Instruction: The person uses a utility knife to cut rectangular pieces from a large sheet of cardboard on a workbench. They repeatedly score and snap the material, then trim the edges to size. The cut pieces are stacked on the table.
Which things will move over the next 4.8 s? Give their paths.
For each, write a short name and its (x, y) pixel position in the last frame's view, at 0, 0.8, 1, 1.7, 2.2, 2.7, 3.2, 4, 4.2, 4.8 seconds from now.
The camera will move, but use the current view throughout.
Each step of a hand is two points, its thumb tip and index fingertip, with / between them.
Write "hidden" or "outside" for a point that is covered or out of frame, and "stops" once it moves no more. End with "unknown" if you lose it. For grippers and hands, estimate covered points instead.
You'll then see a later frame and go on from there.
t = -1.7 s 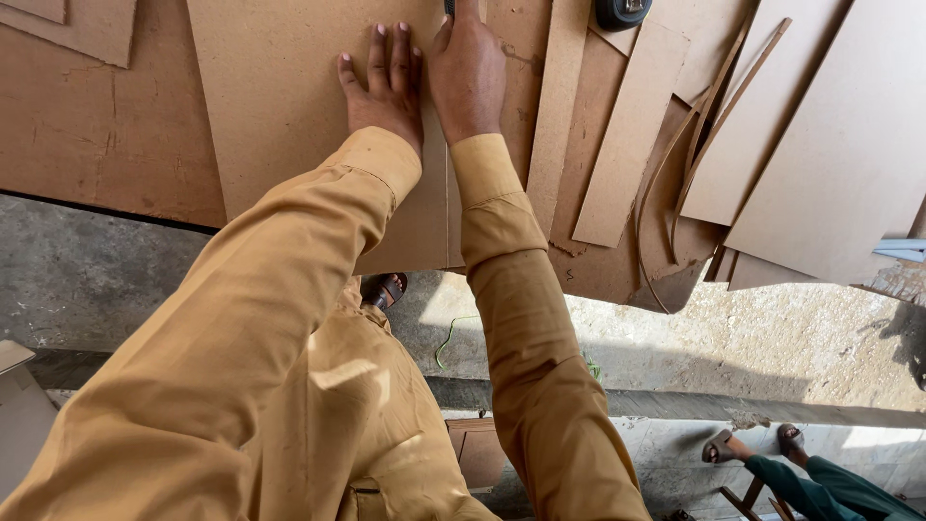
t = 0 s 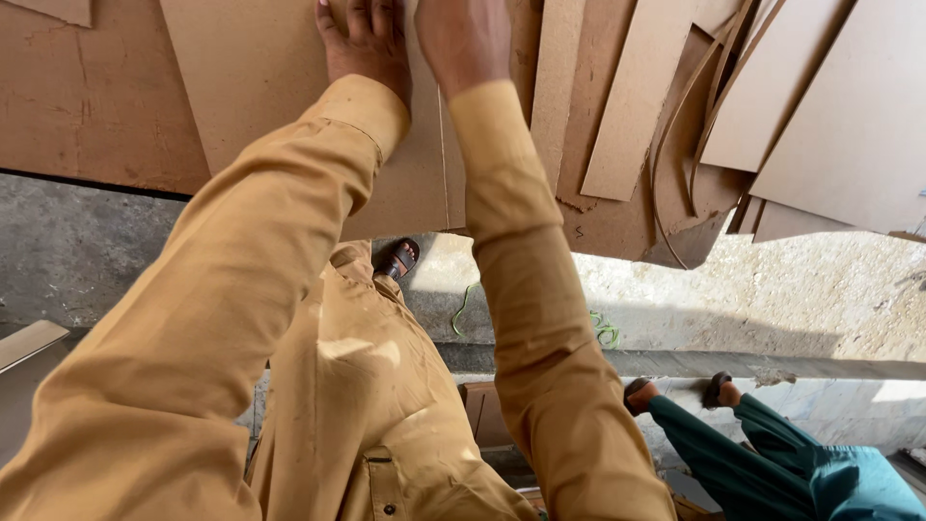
utility knife: hidden outside outside (444, 22) (522, 224) (477, 104) (463, 94) outside outside (473, 92)
rectangular cardboard sheet: (282, 65) (285, 37) (278, 33) (291, 65) (305, 60) (294, 44) (302, 38) (296, 41) (294, 39) (294, 21)
narrow cardboard strip: (453, 166) (453, 166) (453, 166) (453, 166) (453, 166) (453, 166) (453, 166) (455, 22) stops
left hand: (380, 75)/outside (384, 124)/outside (387, 73)/outside (379, 95)/outside (376, 161)/outside (381, 70)/outside (379, 73)/outside (393, 72)/outside (391, 75)/outside (364, 74)/outside

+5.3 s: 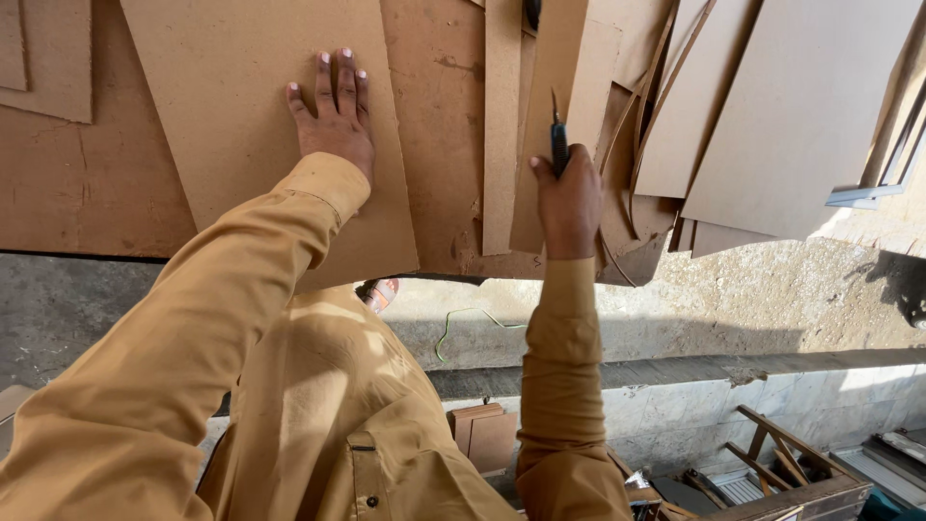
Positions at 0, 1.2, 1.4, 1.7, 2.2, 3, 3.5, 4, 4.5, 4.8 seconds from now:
utility knife: (558, 140) (390, 82) (398, 157) (429, 279) (434, 202) (438, 248) (472, 236) (458, 190) (642, 187) (777, 154)
rectangular cardboard sheet: (268, 109) (263, 124) (256, 134) (264, 141) (255, 132) (249, 138) (315, 88) (334, 151) (445, 64) outside
rectangular cardboard sheet: hidden hidden hidden hidden hidden hidden hidden hidden (590, 70) (668, 50)
narrow cardboard strip: (550, 94) (561, 140) stops
left hand: (341, 199)/(356, 69) (341, 196)/(349, 71) (329, 201)/(344, 70) (333, 222)/(339, 81) (331, 215)/(332, 93) (347, 181)/(322, 140) (349, 174)/(303, 95) (255, 146)/(199, 126) (304, 64)/(302, 65) outside
right hand: (534, 154)/(562, 162) (392, 114)/(413, 71) (401, 186)/(417, 144) (428, 314)/(445, 271) (435, 236)/(457, 192) (435, 277)/(456, 237) (472, 262)/(483, 246) (439, 203)/(451, 194) (609, 178)/(599, 199) (755, 144)/(736, 158)

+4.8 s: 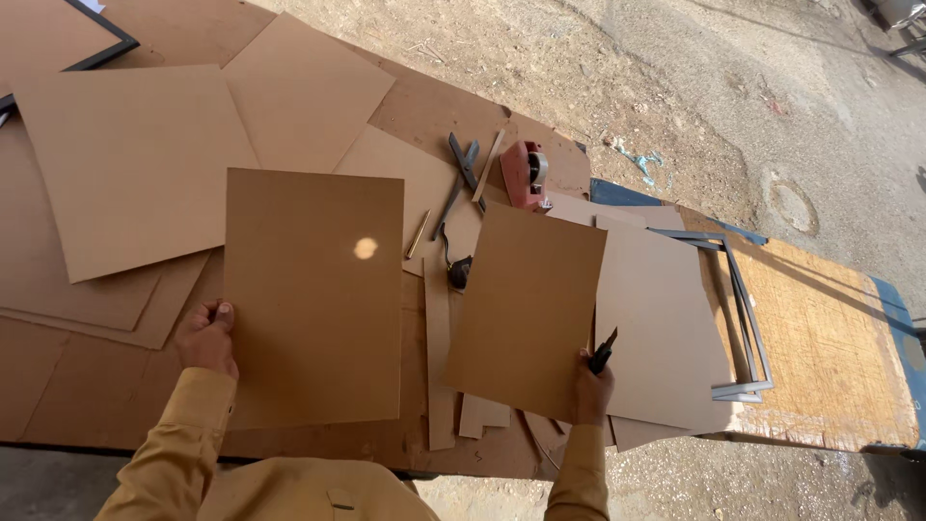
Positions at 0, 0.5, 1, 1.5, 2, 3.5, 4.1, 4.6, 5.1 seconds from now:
utility knife: (602, 353) (301, 201) (369, 323) (441, 375) (389, 354) (386, 360) outside outside outside
rectangular cardboard sheet: (314, 295) outside (16, 293) (273, 303) (259, 300) (136, 427) outside stops
rectangular cardboard sheet: (528, 308) (514, 297) stops
large cardboard sheet: (133, 164) (133, 164) (275, 267) (395, 310) (388, 288) (351, 281) hidden hidden hidden
left hand: (229, 308)/(232, 311) outside (5, 392)/(2, 385) (249, 342)/(242, 341) (265, 361)/(245, 338) (247, 406)/(222, 391) outside outside outside
right hand: (585, 349)/(583, 360) (289, 213)/(303, 211) (352, 334)/(360, 343) (427, 377)/(438, 373) (380, 368)/(392, 341) (372, 371)/(384, 352) outside outside outside

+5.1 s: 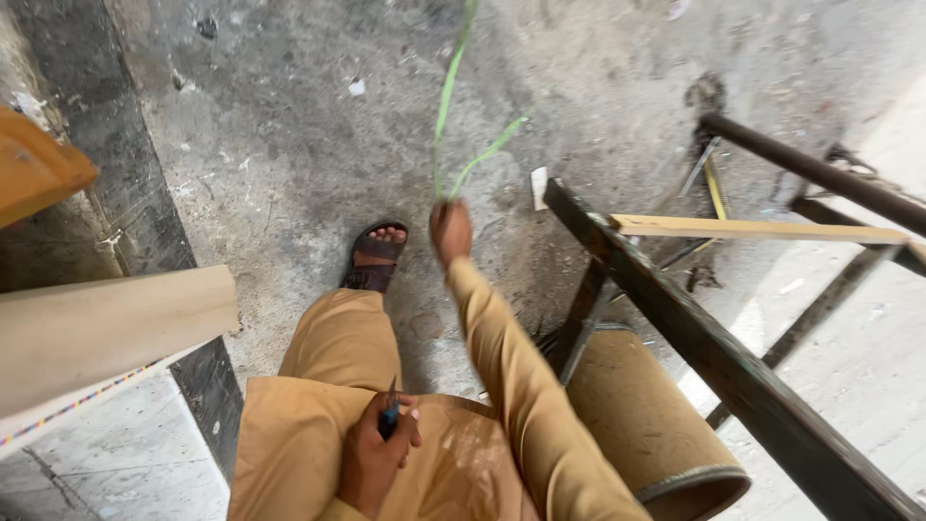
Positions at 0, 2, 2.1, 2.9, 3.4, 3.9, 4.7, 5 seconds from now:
utility knife: (388, 417) outside outside outside outside outside outside outside
green plastic string: (456, 145) outside outside outside outside outside outside outside
left hand: (409, 416)/(409, 405) outside outside outside outside outside outside outside
right hand: (434, 200)/(440, 203) outside outside outside outside outside outside outside

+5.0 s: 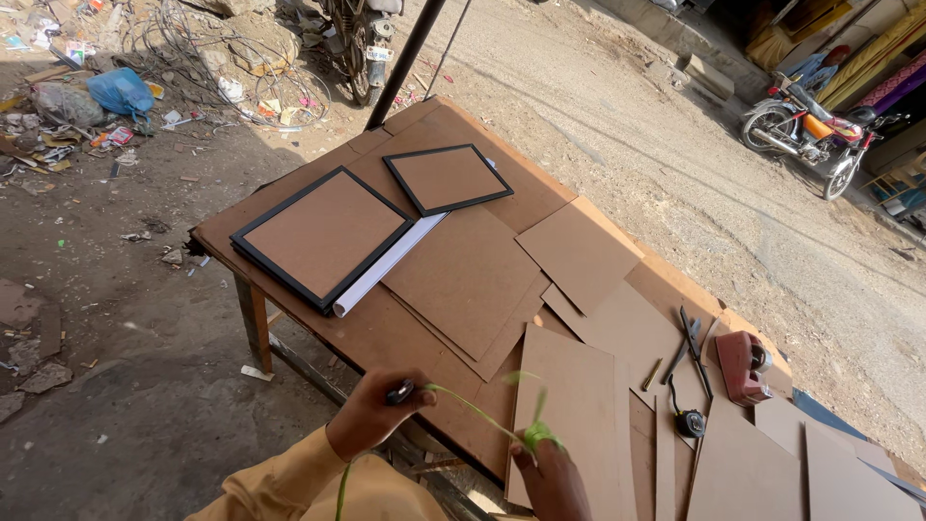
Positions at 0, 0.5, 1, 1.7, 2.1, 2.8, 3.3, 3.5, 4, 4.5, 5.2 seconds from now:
utility knife: (401, 392) (431, 385) (451, 416) (482, 463) (467, 429) (480, 445) (466, 423) (463, 429) (464, 416) (434, 317) (451, 360)
green plastic string: (537, 436) (468, 503) (503, 445) (515, 434) (487, 426) (503, 445) (498, 433) (490, 429) (489, 436) (481, 322) (489, 383)
left hand: (434, 404)/(428, 403) (460, 414)/(454, 406) (468, 420)/(465, 407) (487, 457)/(499, 416) (469, 430)/(476, 415) (489, 452)/(490, 436) (482, 428)/(482, 428) (475, 430)/(473, 431) (487, 427)/(483, 425) (468, 322)/(466, 325) (481, 370)/(486, 366)
right hand: (504, 459)/(500, 451) (477, 511)/(464, 505) (488, 446)/(471, 441) (501, 435)/(498, 409) (478, 432)/(473, 413) (491, 455)/(488, 443) (485, 441)/(485, 433) (485, 437)/(494, 426) outside/(595, 478) (443, 448)/(447, 438) (469, 415)/(465, 411)

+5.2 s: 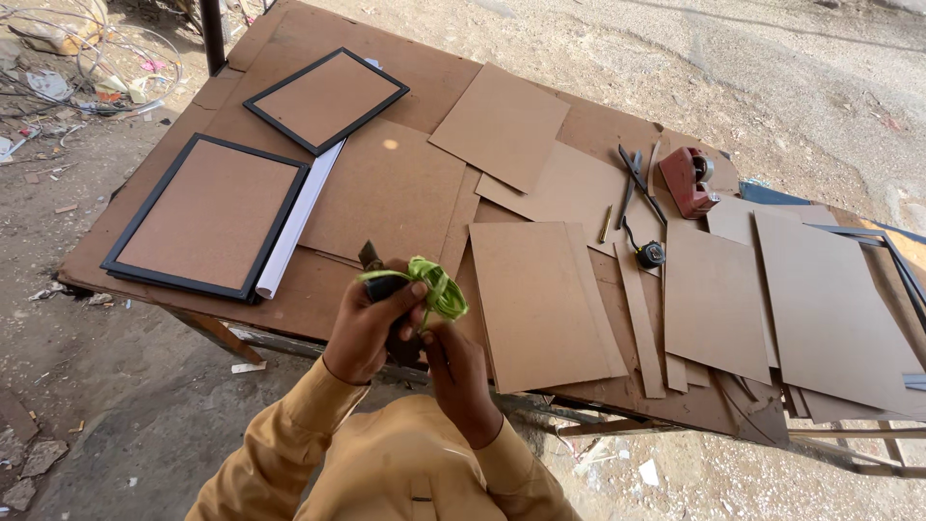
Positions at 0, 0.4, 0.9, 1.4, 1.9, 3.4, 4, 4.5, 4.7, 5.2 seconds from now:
utility knife: (383, 284) (399, 299) (410, 304) (417, 310) (452, 334) (450, 376) (583, 375) (630, 334) (641, 318) (616, 317)
rectangular cardboard sheet: (532, 301) (532, 301) (532, 301) (532, 301) (532, 301) (532, 301) (532, 301) (532, 301) (608, 228) (606, 223)
large cardboard sheet: (595, 297) (595, 297) (595, 297) (595, 297) (595, 297) (595, 297) (595, 297) (595, 297) (612, 275) (601, 268)
green plastic string: (435, 289) (441, 289) (454, 296) (459, 319) (479, 338) (628, 289) hidden hidden hidden hidden
left hand: (419, 282)/(423, 275) (416, 298)/(426, 280) (433, 303)/(442, 305) (449, 329)/(449, 328) (474, 343)/(471, 331) (474, 369)/(466, 352) (584, 355)/(597, 354) (532, 340)/(520, 332) (519, 326)/(503, 312) (522, 320)/(503, 302)
right hand: (428, 327)/(424, 324) (473, 309)/(474, 305) (437, 334)/(435, 320) (477, 308)/(483, 311) (485, 349)/(503, 332) (656, 284)/(651, 286) (614, 381)/(589, 384) (617, 348)/(617, 342) (640, 332)/(644, 320) (623, 327)/(624, 312)

